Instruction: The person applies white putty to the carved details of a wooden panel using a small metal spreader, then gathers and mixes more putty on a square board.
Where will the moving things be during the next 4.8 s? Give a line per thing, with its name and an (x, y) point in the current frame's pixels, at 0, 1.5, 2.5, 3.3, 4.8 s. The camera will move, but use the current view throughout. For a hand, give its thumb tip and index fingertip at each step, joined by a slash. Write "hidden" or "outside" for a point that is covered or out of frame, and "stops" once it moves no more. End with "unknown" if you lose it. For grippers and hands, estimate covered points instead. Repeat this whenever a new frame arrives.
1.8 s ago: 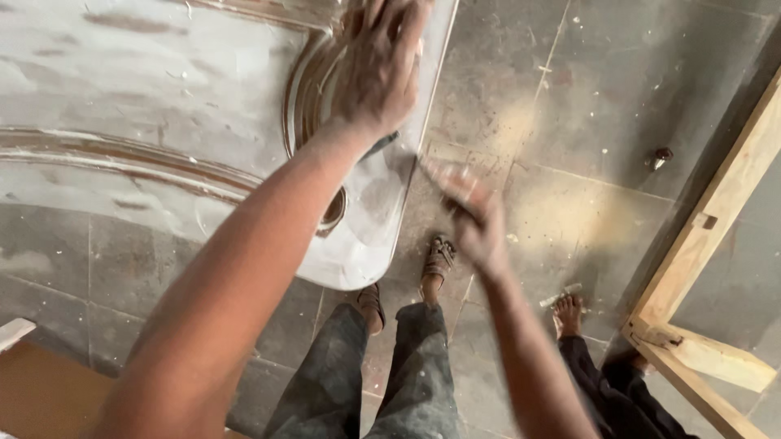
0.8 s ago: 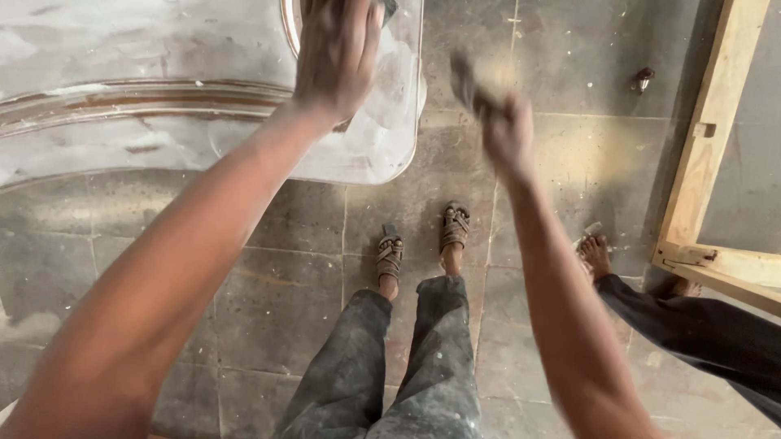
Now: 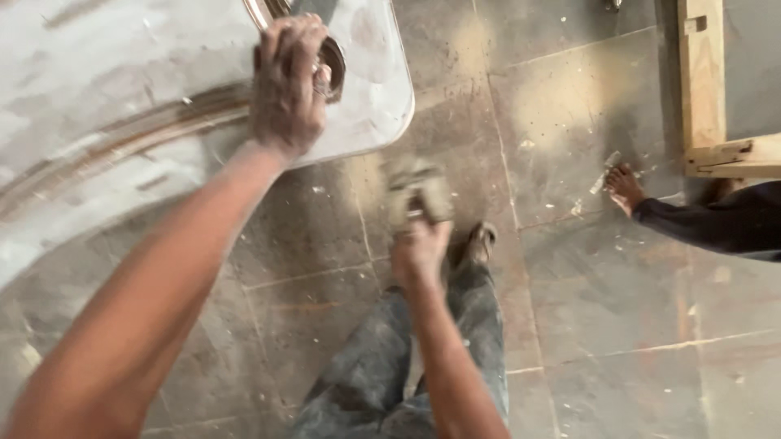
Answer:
small metal putty spreader: (417, 193) (415, 153) (413, 161) (432, 151) (363, 205)
left hand: (323, 63)/(321, 27) (335, 65)/(331, 22) (335, 69)/(329, 24) (343, 72)/(344, 39) unknown
right hand: (409, 202)/(422, 187) (407, 174)/(403, 140) (390, 177)/(396, 170) (430, 175)/(439, 154) (346, 217)/(334, 217)

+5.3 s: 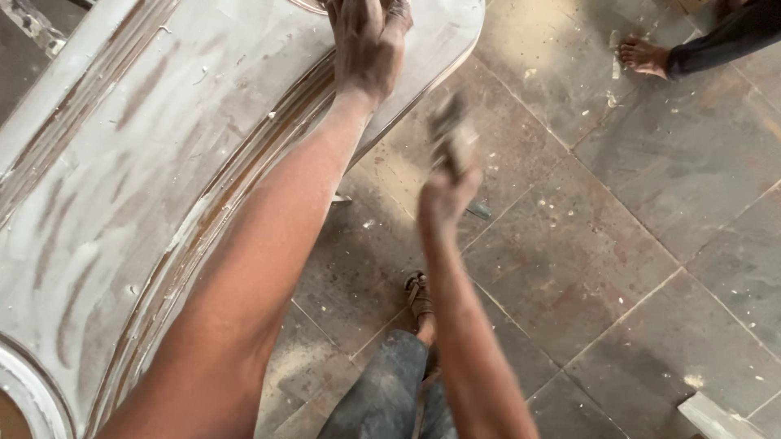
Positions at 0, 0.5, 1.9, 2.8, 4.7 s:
small metal putty spreader: (451, 132) (394, 167) (292, 277) (339, 208) (237, 387)
right hand: (441, 146)/(446, 123) (393, 187)/(410, 159) (305, 293)/(301, 282) (342, 230)/(342, 214) (244, 403)/(242, 383)

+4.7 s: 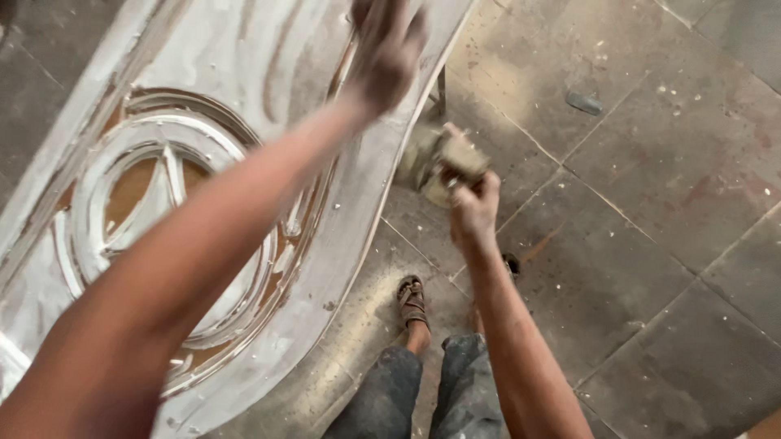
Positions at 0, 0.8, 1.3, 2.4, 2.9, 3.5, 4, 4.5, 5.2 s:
small metal putty spreader: (439, 162) (456, 152) (378, 265) (377, 312) (376, 268) (424, 185) (340, 354) (330, 344) (345, 346)
left hand: (396, 51)/(398, 20) (340, 221)/(340, 191) (347, 228)/(345, 195) (345, 227)/(339, 202) (301, 275)/(299, 255) (306, 271)/(304, 253) (305, 275)/(302, 259) (303, 277)/(300, 257) (316, 264)/(312, 233)
right hand: (448, 181)/(445, 158) (452, 180)/(466, 170) (385, 284)/(377, 278) (386, 329)/(378, 310) (373, 292)/(365, 289) (435, 213)/(419, 202) (343, 369)/(343, 350) (323, 361)/(319, 353) (361, 364)/(340, 346)

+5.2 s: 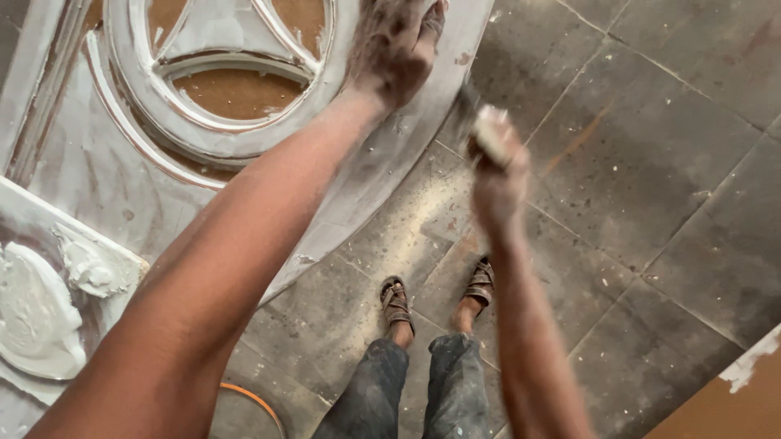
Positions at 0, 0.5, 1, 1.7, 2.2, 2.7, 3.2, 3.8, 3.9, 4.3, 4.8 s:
small metal putty spreader: (481, 122) (475, 170) (444, 241) (460, 194) (452, 207) (398, 238) (461, 173) (472, 165) (458, 160) (423, 168) (429, 165)
right hand: (505, 137)/(471, 129) (470, 209)/(476, 187) (442, 235)/(424, 244) (446, 213)/(436, 194) (448, 212)/(441, 193) (402, 241)/(398, 223) (457, 194)/(459, 170) (463, 190)/(455, 171) (453, 185)/(448, 165) (445, 188)/(427, 156) (459, 179)/(428, 149)

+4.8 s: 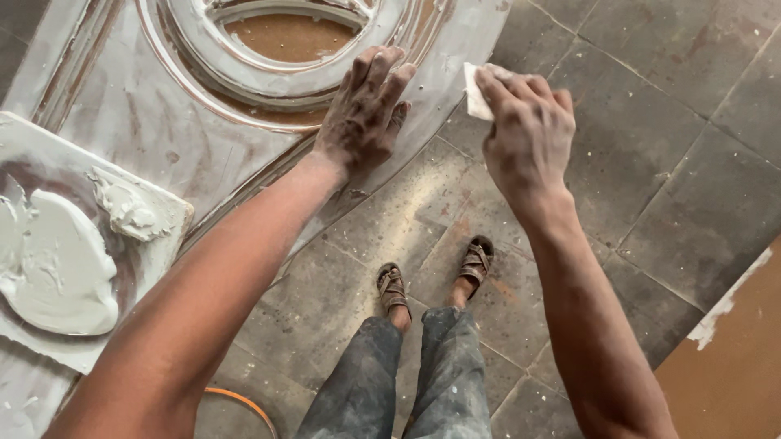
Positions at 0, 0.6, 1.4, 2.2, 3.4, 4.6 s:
small metal putty spreader: (481, 91) (488, 127) (524, 68) (447, 155) (483, 142) (397, 184)
left hand: (404, 107)/(410, 69) (403, 104)/(409, 69) (403, 106)/(410, 70) (401, 104)/(414, 69) (406, 107)/(414, 72) (337, 334)/(319, 314)
right hand: (508, 103)/(481, 77) (484, 144)/(496, 138) (526, 99)/(533, 71) (443, 184)/(445, 159) (481, 156)/(478, 140) (408, 200)/(376, 172)

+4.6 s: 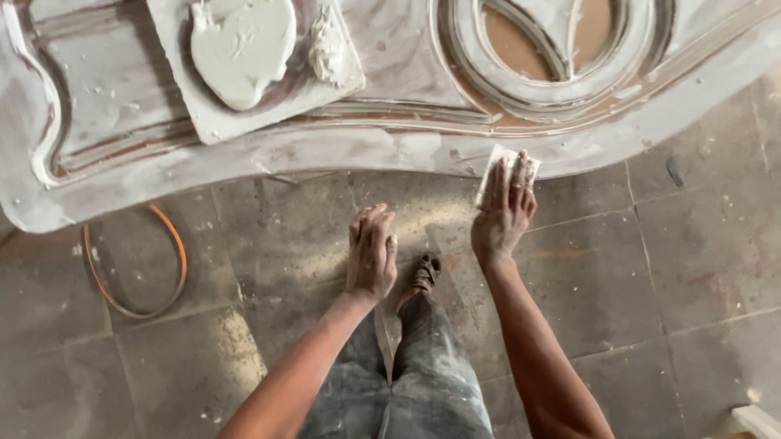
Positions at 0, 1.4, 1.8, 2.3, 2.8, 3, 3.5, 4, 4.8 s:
small metal putty spreader: (505, 177) (592, 218) (510, 168) (499, 232) (495, 302) (505, 319) (543, 339) (408, 288) (267, 127)
left hand: (390, 232)/(390, 211) (415, 269)/(420, 249) (413, 248)/(414, 232) (441, 252)/(430, 207) (470, 292)/(468, 244) (459, 280)/(460, 259) (370, 230)/(346, 237) (25, 231)/(27, 243) outside
right hand: (498, 193)/(505, 158) (588, 230)/(589, 217) (527, 182)/(516, 171) (509, 244)/(501, 223) (512, 312)/(499, 290) (525, 325)/(512, 305) (556, 341)/(546, 324) (408, 306)/(410, 285) (281, 124)/(277, 121)

